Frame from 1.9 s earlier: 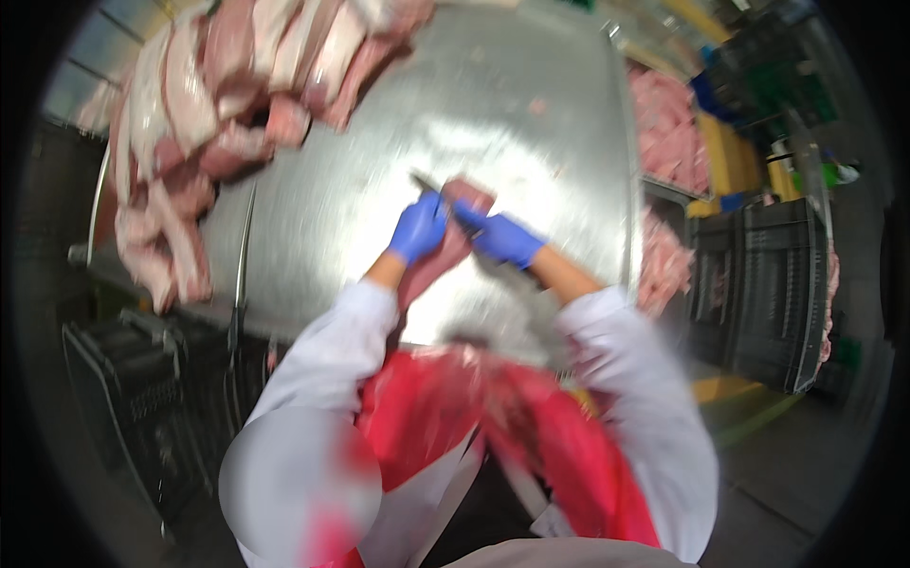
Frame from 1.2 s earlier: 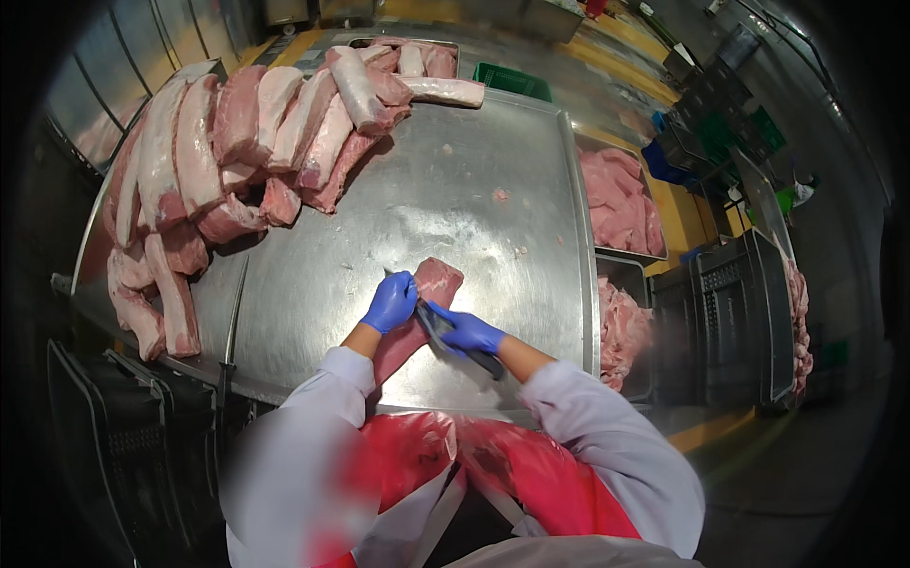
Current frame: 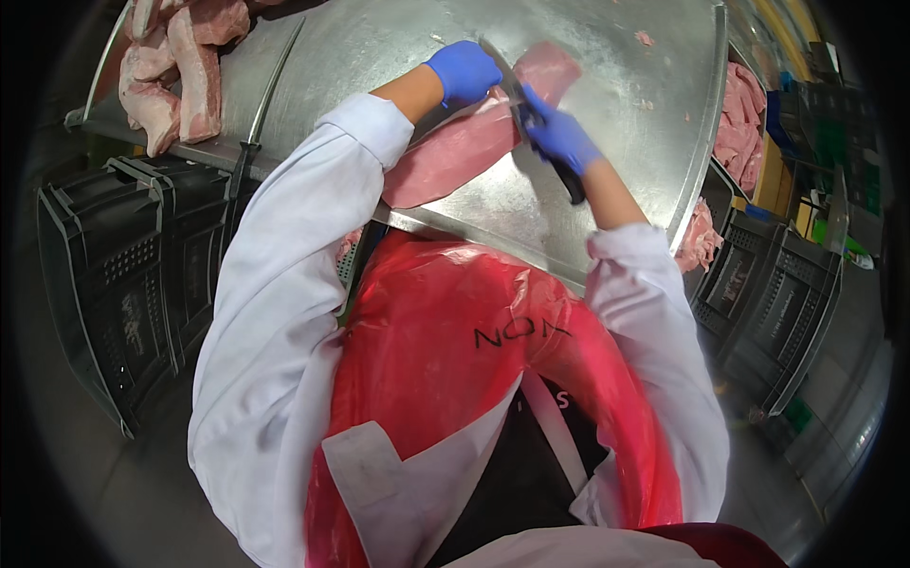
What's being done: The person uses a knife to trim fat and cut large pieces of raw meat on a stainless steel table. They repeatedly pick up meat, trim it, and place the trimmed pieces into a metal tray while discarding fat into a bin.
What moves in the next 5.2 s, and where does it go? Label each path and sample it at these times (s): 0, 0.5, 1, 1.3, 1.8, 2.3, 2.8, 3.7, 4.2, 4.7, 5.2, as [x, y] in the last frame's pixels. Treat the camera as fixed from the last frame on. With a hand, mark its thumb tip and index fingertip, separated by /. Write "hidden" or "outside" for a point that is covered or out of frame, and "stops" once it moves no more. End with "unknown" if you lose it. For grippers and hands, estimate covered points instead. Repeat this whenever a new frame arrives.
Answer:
black-handled butcher knife: [522, 111] [510, 181] [466, 172] [425, 175] [414, 191] [478, 75] [497, 213] [626, 292] [588, 135] [598, 177] [579, 224]
lean pink pork loin piece: [481, 133] [467, 131] [479, 115] [462, 111] [462, 111] [459, 117] [506, 90] [480, 77] [533, 100] [540, 103] [521, 74]
long thin meat trimming: hidden [467, 94] [423, 135] [343, 159] [189, 236] hidden hidden hidden hidden hidden hidden
left hand: [484, 85]/[482, 84] [469, 67]/[467, 65] [433, 80]/[425, 75] [315, 73]/[308, 56] [97, 314]/[98, 297] [443, 168]/[433, 119] [381, 76]/[368, 63] [504, 78]/[496, 31] [558, 86]/[524, 46] [561, 86]/[527, 50] [542, 56]/[508, 21]
right hand: [531, 129]/[524, 88] [520, 199]/[507, 151] [466, 173]/[448, 124] [451, 199]/[421, 152] [439, 210]/[413, 167] [488, 103]/[487, 59] [516, 248]/[518, 204] [610, 318]/[639, 298] [588, 154]/[602, 124] [593, 223]/[605, 183] [582, 270]/[590, 227]

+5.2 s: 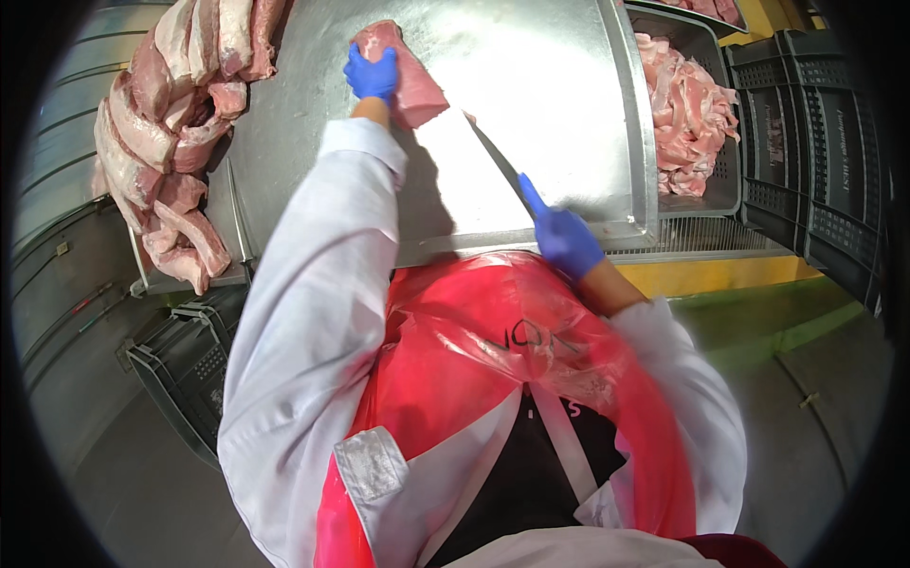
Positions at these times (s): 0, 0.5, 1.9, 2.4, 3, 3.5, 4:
black-handled butcher knife: [515, 182] [634, 216] [493, 87] [515, 82] [512, 74] [502, 74] [422, 46]
lean pink pork loin piece: [401, 74] [417, 96] hidden hidden hidden hidden hidden
long fat-capped pork loin: hidden hidden [142, 78] [169, 67] [157, 85] [333, 144] [355, 115]
left hand: [397, 50]/[353, 45] [410, 93]/[410, 71] [245, 180]/[218, 169] [162, 48]/[169, 52] [197, 89]/[182, 90] [368, 98]/[321, 73] [368, 51]/[338, 22]
right hand: [546, 227]/[530, 178] [628, 246]/[654, 208] [498, 121]/[509, 77] [509, 112]/[531, 74] [503, 103]/[527, 65] [489, 95]/[519, 58] [411, 27]/[420, 4]

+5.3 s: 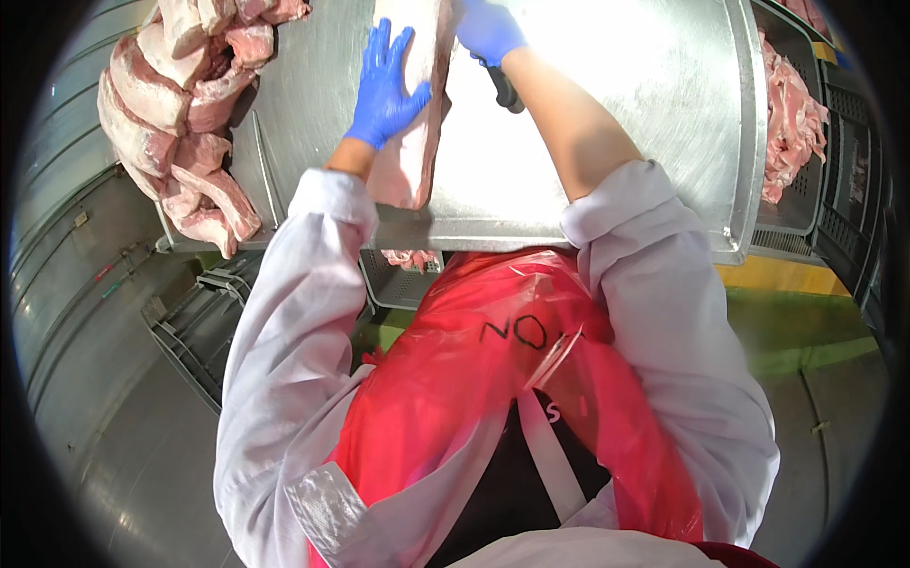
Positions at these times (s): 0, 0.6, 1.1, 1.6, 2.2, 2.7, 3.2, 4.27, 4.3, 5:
black-handled butcher knife: [491, 68] [493, 95] [461, 220] [648, 192] [655, 122] [473, 34] [427, 92] [387, 149] [388, 149] [435, 132]
long fat-capped pork loin: [412, 99] [427, 103] [416, 105] [375, 66] [402, 71] [387, 79] [368, 87] [333, 147] [333, 146] [347, 155]
ragged pink meat strip: hidden hidden hidden [417, 18] [361, 51] [312, 87] [268, 112] [256, 239] [256, 240] [205, 389]
left hand: [432, 84]/[408, 33] [425, 26]/outside [414, 16]/outside [352, 48]/[360, 36] [376, 3]/outside [269, 42]/[271, 36] [220, 82]/[213, 76] [136, 162]/[126, 175] [134, 162]/[124, 174] [202, 399]/[204, 368]
right hand: [459, 17]/outside [460, 32]/outside [469, 247]/[473, 190] [640, 266]/[666, 212] [667, 187]/[679, 121] [489, 61]/[483, 3] [470, 114]/[429, 69] [420, 148]/[379, 135] [410, 150]/[372, 137] [483, 143]/[428, 107]

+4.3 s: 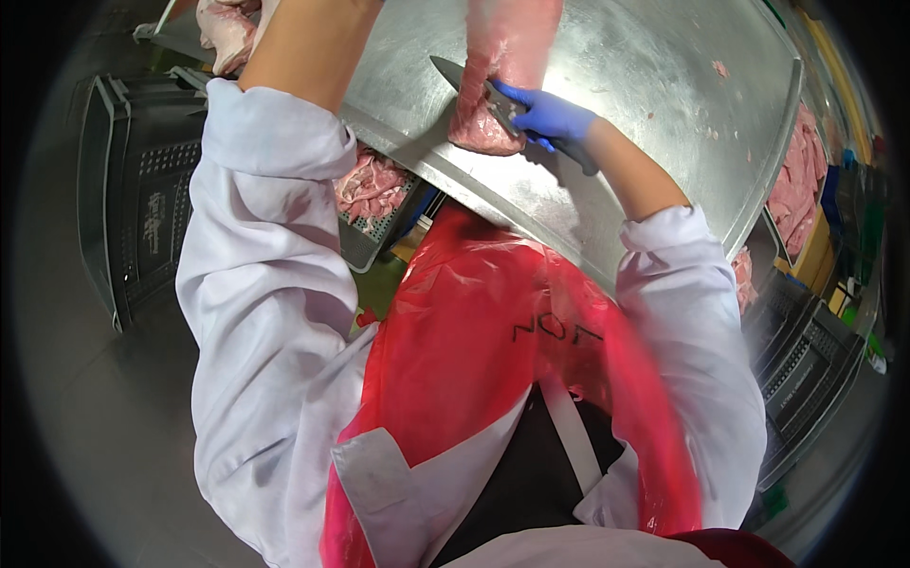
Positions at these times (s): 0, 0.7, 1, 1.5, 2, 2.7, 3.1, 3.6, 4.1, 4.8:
black-handled butcher knife: [500, 105] [563, 129] [507, 99] [496, 168] [509, 193] [509, 12] [512, 32] [558, 113] [612, 124] [504, 68]
long fat-capped pork loin: [502, 68] [490, 82] [490, 82] [492, 82] [491, 77] [477, 79] [480, 74] stops
ragged pink meat strip: [479, 64] [156, 159] hidden hidden hidden hidden hidden hidden hidden hidden
small meat scrap: hidden [426, 184] [426, 184] [428, 158] [427, 146] hidden hidden hidden hidden hidden
left hand: outside [132, 175]/[163, 138] [363, 163]/[341, 134] [443, 158]/[438, 149] [441, 137]/[439, 128] [344, 163]/[334, 135] [442, 156]/[448, 128] [411, 146]/[425, 127] [479, 36]/[473, 32] [466, 28]/[466, 23]
right hand: [521, 122]/[494, 86] [593, 163]/[573, 111] [531, 130]/[519, 83] [520, 197]/[507, 151] [529, 216]/[508, 171] [513, 15]/outside [530, 55]/[510, 24] [593, 144]/[566, 103] [608, 162]/[627, 117] [518, 83]/[495, 46]

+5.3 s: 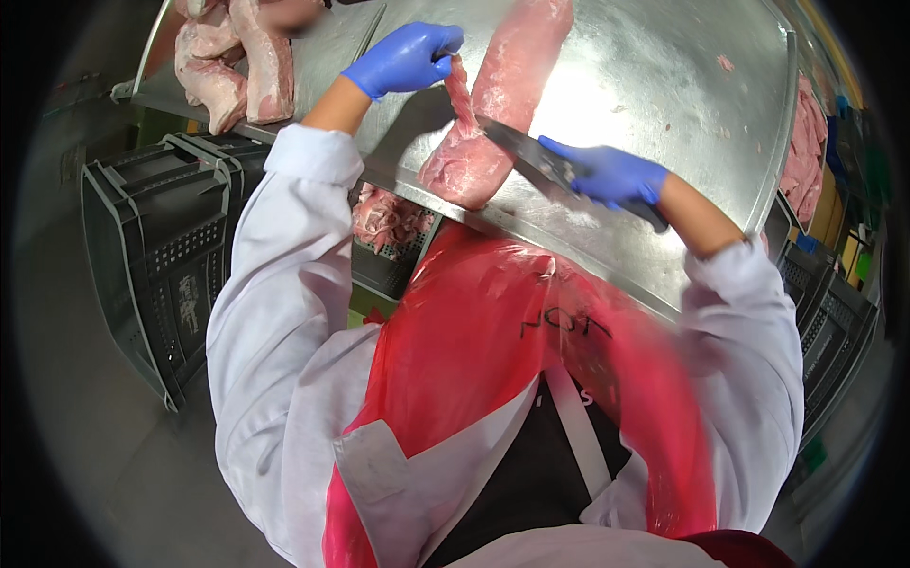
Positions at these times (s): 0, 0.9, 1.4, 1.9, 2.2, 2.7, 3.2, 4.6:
black-handled butcher knife: [547, 162] [541, 197] [513, 240] [638, 202] [667, 261] [677, 252] [724, 235] [697, 208]
long fat-capped pork loin: [500, 99] [487, 112] [499, 118] [522, 78] [540, 104] [618, 128] [653, 118] [689, 199]
narrow pink meat strip: [461, 97] [381, 179] [360, 188] hidden hidden hidden hidden hidden
left hand: [447, 60]/[446, 53] [327, 206]/[327, 207] [290, 191]/[291, 190] [504, 99]/[460, 45] [501, 70]/[511, 66] [602, 112]/[612, 56] [656, 113]/[668, 99] [682, 175]/[672, 163]
right hand: [576, 179]/[539, 137] [568, 223]/[539, 172] [551, 258]/[508, 218] [644, 234]/[651, 186] [661, 296]/[678, 257] [663, 278]/[692, 252] [703, 256]/[730, 241] [688, 214]/[713, 192]

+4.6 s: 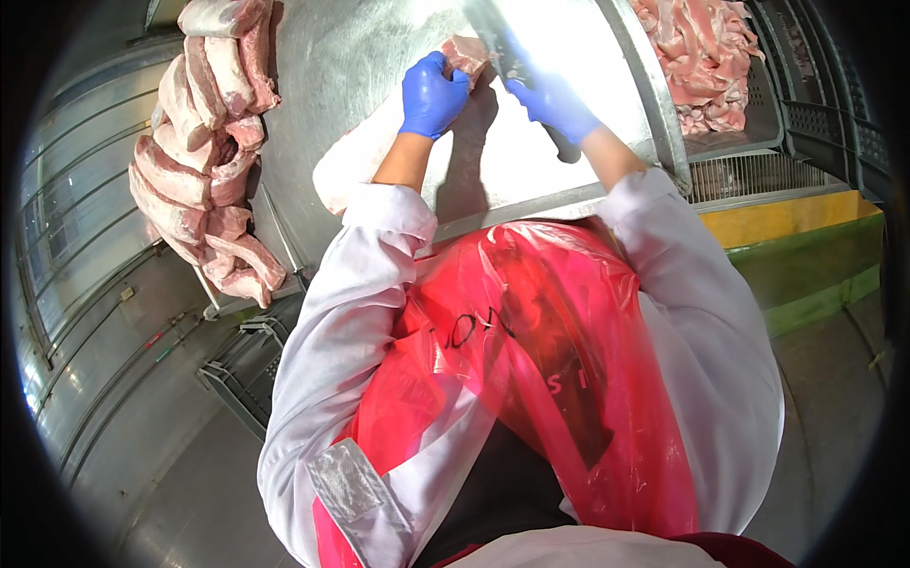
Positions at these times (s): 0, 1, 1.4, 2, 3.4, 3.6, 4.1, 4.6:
black-handled butcher knife: [515, 68] [482, 125] [506, 169] [433, 125] [365, 211] [356, 198] [332, 261] [643, 180]
long fat-capped pork loin: [391, 128] [419, 112] [407, 121] [419, 114] [398, 119] [400, 119] [391, 115] [391, 115]
long wide strip of pork fat: hidden [430, 72] [427, 73] [401, 96] [326, 172] [311, 181] [239, 223] [478, 127]
left hand: [461, 71]/[448, 74] [421, 47]/[417, 52] [437, 38]/[438, 45] [431, 47]/[432, 57] [300, 147]/[288, 150] [284, 185]/[273, 191] [118, 226]/[122, 229] [408, 195]/[393, 181]
right hand: [511, 86]/[512, 36] [491, 147]/[474, 98] [455, 121]/[448, 115] [433, 146]/[430, 112] [372, 226]/[366, 190] [357, 218]/[355, 186] [367, 262]/[346, 244] [667, 223]/[658, 185]

